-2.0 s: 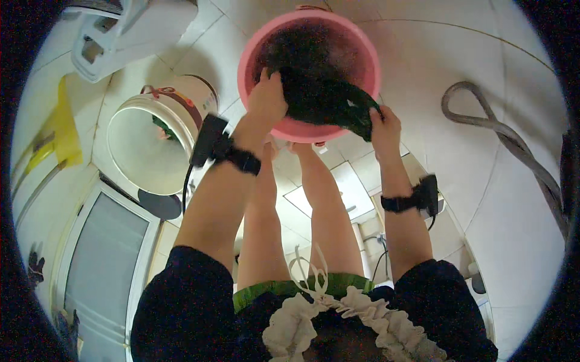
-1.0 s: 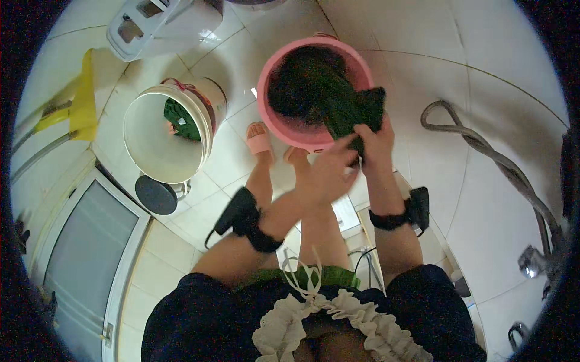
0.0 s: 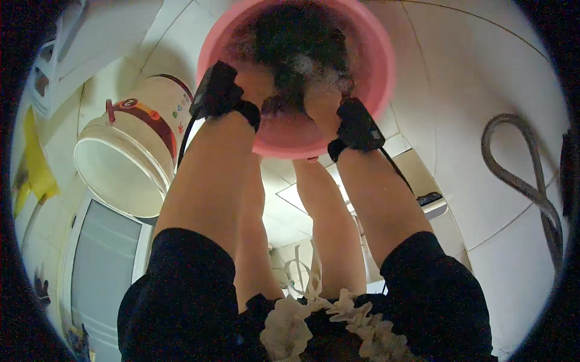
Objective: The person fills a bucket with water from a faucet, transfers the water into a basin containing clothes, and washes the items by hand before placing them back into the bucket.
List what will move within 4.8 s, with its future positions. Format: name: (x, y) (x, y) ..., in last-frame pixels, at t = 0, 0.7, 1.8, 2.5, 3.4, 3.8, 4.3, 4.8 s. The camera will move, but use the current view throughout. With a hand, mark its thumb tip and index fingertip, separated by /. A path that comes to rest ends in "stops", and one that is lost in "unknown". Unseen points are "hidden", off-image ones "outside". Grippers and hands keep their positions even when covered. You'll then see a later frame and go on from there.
dark green garment: (297, 50) (345, 231) (313, 121) (295, 150) (341, 166) (293, 155) (321, 176) (342, 182)
left hand: (274, 86)/(271, 61) (239, 135)/(280, 142) (297, 208)/(291, 190) (289, 274)/(281, 257) (281, 205)/(309, 191) (332, 234)/(319, 210) (239, 201)/(304, 169) (377, 269)/(369, 176)
right hand: (312, 90)/(312, 72) (384, 334)/(396, 302) (379, 190)/(375, 153) (317, 256)/(298, 240) (460, 244)/(426, 233) (352, 206)/(305, 202) (344, 288)/(328, 249) (315, 288)/(310, 250)

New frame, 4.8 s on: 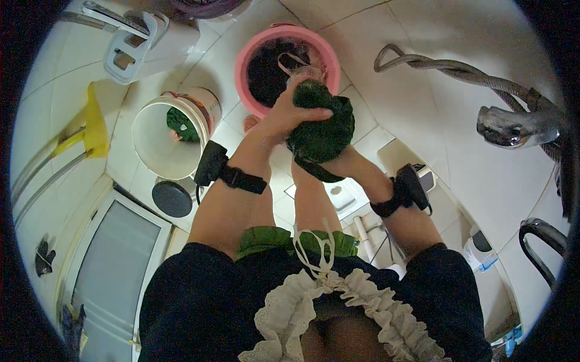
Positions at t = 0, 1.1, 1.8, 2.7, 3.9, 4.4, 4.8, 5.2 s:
dark green garment: (322, 125) (308, 117) (217, 173) (180, 121) stops
beige bra: (304, 70) (304, 70) (304, 70) (302, 83) (305, 93) (305, 88) (298, 88) (295, 88)
left hand: (328, 113)/(315, 79) (267, 104)/(278, 101) (157, 187)/(165, 173) (152, 141)/(150, 140) (333, 101)/(318, 87) (318, 94)/(314, 97) (289, 95)/(282, 75) (290, 95)/(292, 81)
right hand: (305, 159)/(300, 136) (328, 117)/(325, 113) (224, 185)/(226, 158) (308, 84)/(314, 75) (332, 86)/(312, 81) (319, 90)/(307, 90) (304, 93)/(308, 74) (303, 90)/(302, 80)

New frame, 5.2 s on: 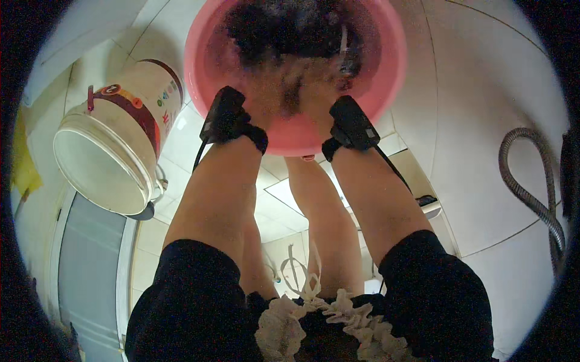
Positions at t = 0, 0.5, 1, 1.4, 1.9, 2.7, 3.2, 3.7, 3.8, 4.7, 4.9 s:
beige bra: (295, 74) (305, 139) (308, 178) (296, 183) (273, 190) (106, 149) stops
black trousers with white trim: (285, 29) (285, 29) (285, 29) (285, 29) (285, 29) (294, 52) (325, 97) (381, 261) (378, 264) (327, 182) (387, 174)
left hand: (286, 84)/(293, 63) (305, 92)/(314, 99) (334, 191)/(319, 151) (339, 192)/(323, 153) (289, 174)/(279, 151) (107, 160)/(96, 153) (219, 202)/(222, 189) (273, 175)/(297, 172) (278, 177)/(299, 171) (347, 256)/(328, 229) (295, 230)/(256, 209)
right hand: (308, 82)/(310, 65) (315, 137)/(307, 126) (377, 163)/(345, 144) (347, 141)/(314, 129) (320, 138)/(286, 131) (298, 63)/(305, 44) (371, 100)/(366, 94) (458, 317)/(431, 290) (457, 323)/(434, 307) (413, 133)/(379, 75) (486, 188)/(478, 142)

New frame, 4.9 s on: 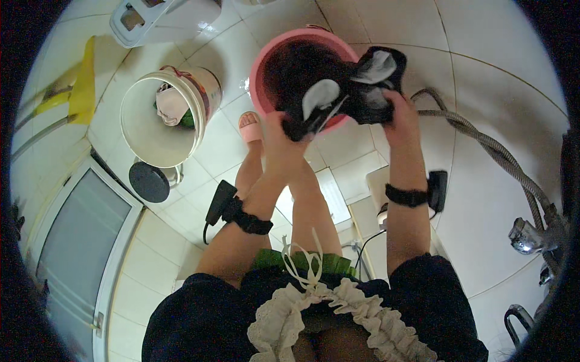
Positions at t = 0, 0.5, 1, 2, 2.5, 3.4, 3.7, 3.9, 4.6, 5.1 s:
black trousers with white trim: (344, 92) (380, 132) (410, 143) (307, 80) (305, 78) (311, 116) (341, 149) (385, 256) (368, 181) (400, 245)
left hand: (308, 134)/(292, 115) (288, 107)/(269, 102) (313, 75)/(315, 69) (296, 109)/(295, 86) (291, 99)/(290, 86) (241, 112)/(247, 104) (222, 145)/(225, 142) (228, 216)/(233, 224) (346, 225)/(356, 198) (315, 109)/(346, 113)
right hand: (384, 89)/(382, 82) (452, 186)/(470, 148) (500, 246)/(527, 238) (314, 111)/(330, 79) (312, 106)/(317, 93) (385, 163)/(381, 150) (460, 259)/(456, 241) (471, 305)/(476, 279) (415, 215)/(415, 185) (427, 351)/(437, 351)

